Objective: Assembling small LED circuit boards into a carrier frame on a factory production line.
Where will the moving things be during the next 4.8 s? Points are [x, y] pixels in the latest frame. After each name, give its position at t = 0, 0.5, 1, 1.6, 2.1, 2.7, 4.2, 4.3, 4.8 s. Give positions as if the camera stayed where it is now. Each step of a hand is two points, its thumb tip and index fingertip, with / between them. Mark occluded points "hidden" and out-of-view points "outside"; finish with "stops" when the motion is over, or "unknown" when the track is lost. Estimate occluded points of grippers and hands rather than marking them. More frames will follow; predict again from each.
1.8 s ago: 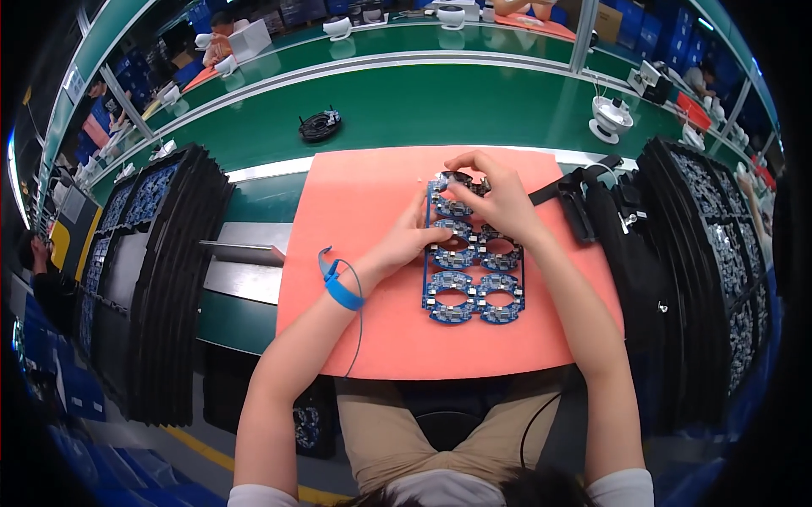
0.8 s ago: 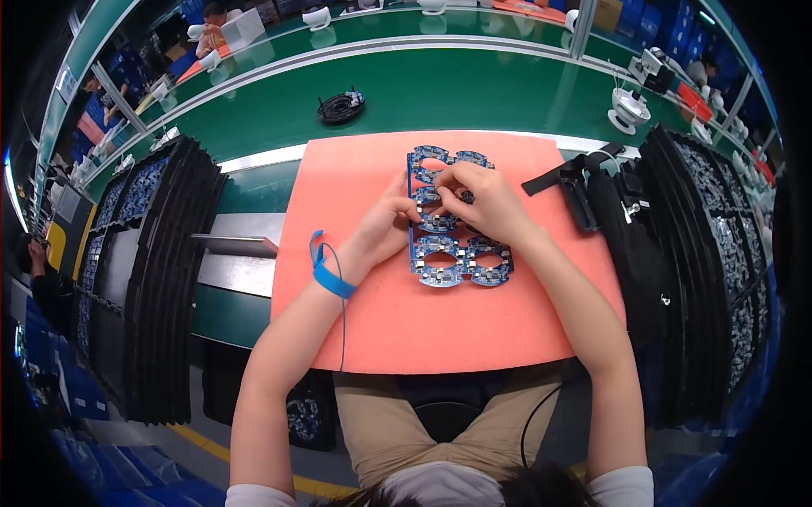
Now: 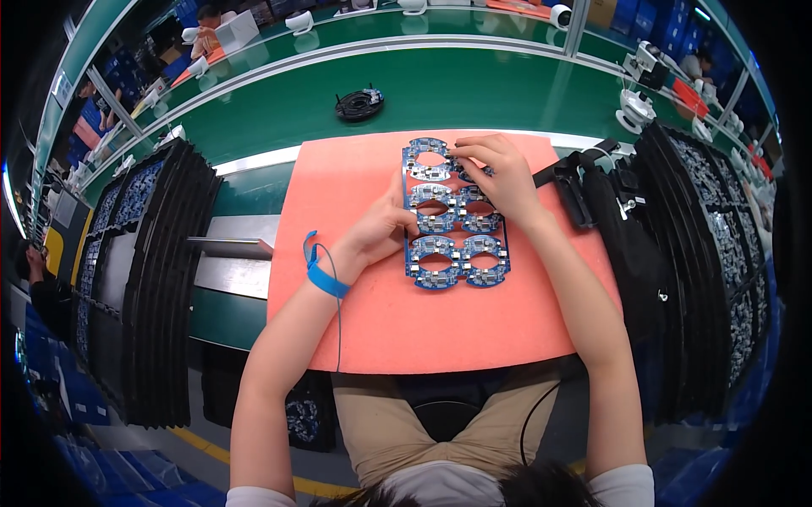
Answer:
blue panel of six ring circuit boards: [455, 209] [452, 205] [442, 200] [443, 200] [442, 200] [446, 202] [441, 197] stops
left hand: [416, 230]/[418, 158] [413, 219]/[410, 153] [410, 214]/[405, 150] [409, 219]/[410, 151] [408, 222]/[403, 148] [405, 222]/[414, 152] [404, 219]/[401, 149] [402, 218]/[399, 148] [403, 215]/[393, 147]
right hand: [465, 161]/[459, 150] [459, 168]/[454, 159] [443, 188]/[448, 181] [430, 201]/[428, 196] [422, 192]/[418, 186] [447, 198]/[445, 187] [467, 186]/[464, 174] [468, 184]/[465, 174] [488, 184]/[480, 175]

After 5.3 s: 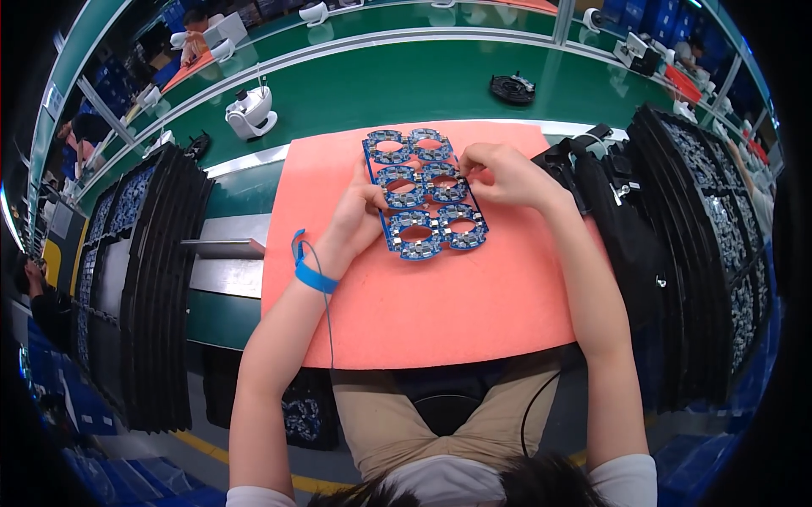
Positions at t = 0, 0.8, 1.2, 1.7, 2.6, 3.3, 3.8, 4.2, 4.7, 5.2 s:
blue panel of six ring circuit boards: [422, 186] [413, 179] [400, 175] [405, 166] [416, 158] [418, 157] [417, 158] stops
left hand: [384, 204]/[381, 144] [376, 197]/[368, 136] [369, 186]/[365, 142] [374, 191]/[392, 152] [405, 230]/[407, 152] [397, 231]/[409, 152] [397, 229]/[407, 149] [394, 227]/[404, 150] stops
right hand: [473, 180]/[468, 171] [450, 181]/[441, 172] [429, 205]/[422, 197] [432, 196]/[436, 187] [412, 208]/[408, 197] [408, 217]/[404, 206] [427, 211]/[426, 205] [435, 196]/[432, 187] [453, 198]/[446, 190] [456, 203]/[451, 195]

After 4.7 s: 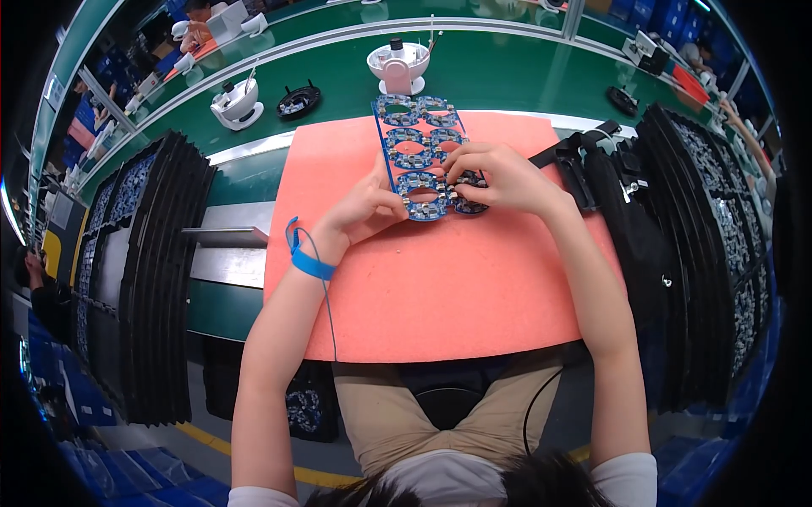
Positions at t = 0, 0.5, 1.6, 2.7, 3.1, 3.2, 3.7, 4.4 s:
blue panel of six ring circuit boards: [426, 150] [426, 151] [428, 151] [409, 136] stops
left hand: [402, 218]/[417, 142] [400, 217]/[413, 144] [403, 218]/[413, 143] [400, 204]/[394, 134] [395, 207]/[393, 133] [396, 207]/[393, 133] [398, 202]/[386, 131] [397, 205]/[384, 132]
right hand: [464, 188]/[457, 180] [468, 194]/[463, 185] [456, 196]/[453, 185] [476, 183]/[465, 170] [469, 182]/[455, 174] [469, 180]/[457, 173] [477, 162]/[471, 157] [478, 166]/[474, 156]

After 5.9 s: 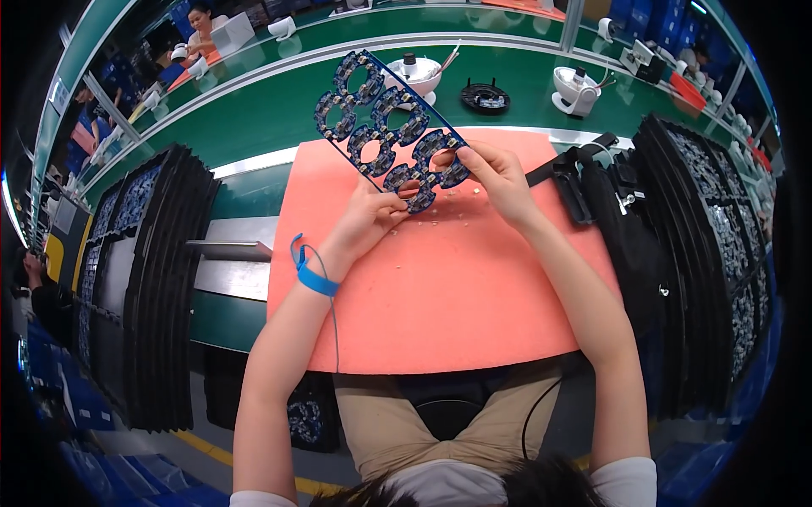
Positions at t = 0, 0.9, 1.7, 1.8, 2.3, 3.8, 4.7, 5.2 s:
blue panel of six ring circuit boards: [388, 133] [395, 125] [399, 128] [402, 128] [376, 154] [442, 130] [435, 139] [441, 146]
left hand: [401, 204]/[391, 155] [399, 169]/[387, 148] [393, 164]/[395, 147] [393, 163]/[395, 148] [393, 183]/[394, 161] [391, 197]/[402, 182] [396, 188]/[393, 175] [417, 202]/[417, 188]
right hand: [463, 151]/[440, 155] [480, 142]/[455, 143] [483, 137]/[458, 138] [485, 136]/[459, 139] [455, 165]/[439, 155] [507, 120]/[491, 124] [504, 129]/[484, 124] [511, 123]/[484, 123]

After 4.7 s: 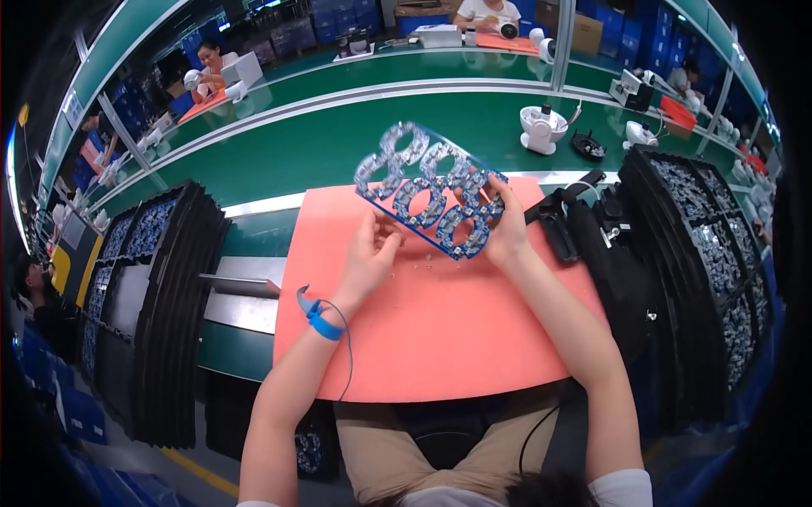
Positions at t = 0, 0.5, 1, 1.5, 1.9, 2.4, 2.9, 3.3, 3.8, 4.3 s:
blue panel of six ring circuit boards: [430, 188] [436, 193] [367, 207] [220, 230] [217, 243] [212, 243] [221, 238] [215, 244] [249, 235] [281, 226]
left hand: [394, 233]/[392, 221] [415, 245]/[415, 232] [428, 237]/[428, 216] [428, 241]/[415, 248] [432, 244]/[419, 251] [432, 245]/[418, 250] [429, 245]/[416, 251] stops
right hand: [493, 176]/[474, 171] [500, 170]/[475, 170] [425, 159]/[405, 165] [241, 194]/[239, 199] [228, 217]/[234, 223] [227, 217]/[231, 223] [238, 204]/[239, 212] [234, 209]/[238, 218] [276, 194]/[281, 212] [307, 199]/[335, 176]

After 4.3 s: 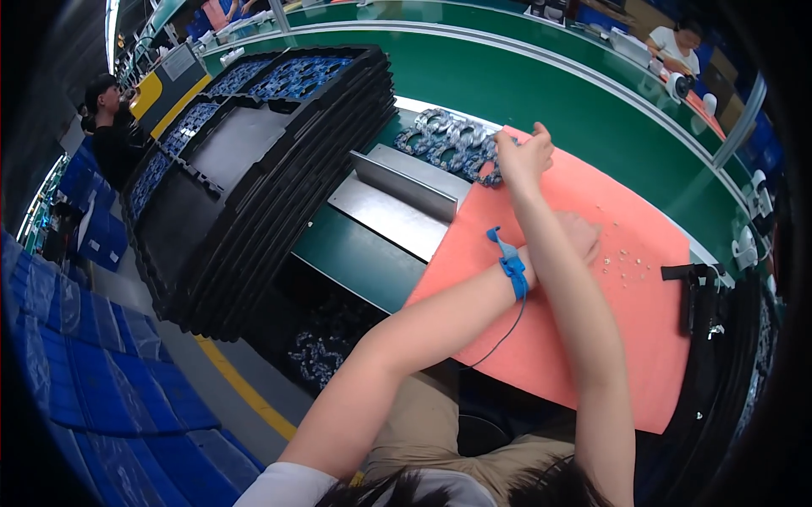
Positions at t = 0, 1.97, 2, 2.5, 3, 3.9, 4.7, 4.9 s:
blue panel of six ring circuit boards: [453, 144] [469, 147] stops
thin black strip: hidden [619, 214] [618, 215] [607, 242] [612, 223] [614, 257] [613, 281] [610, 290]
left hand: [593, 244]/[582, 240] [581, 226]/[583, 207] [581, 224]/[584, 202] [575, 228]/[584, 214] [580, 226]/[593, 198] [594, 236]/[585, 235] [597, 255]/[585, 252] [593, 264]/[580, 260]
right hand: [499, 134]/[534, 127] [645, 252]/[642, 242] [646, 250]/[642, 240] [639, 266]/[633, 258] [642, 244]/[638, 238] [643, 271]/[639, 266] [643, 296]/[639, 289] [640, 304]/[636, 296]

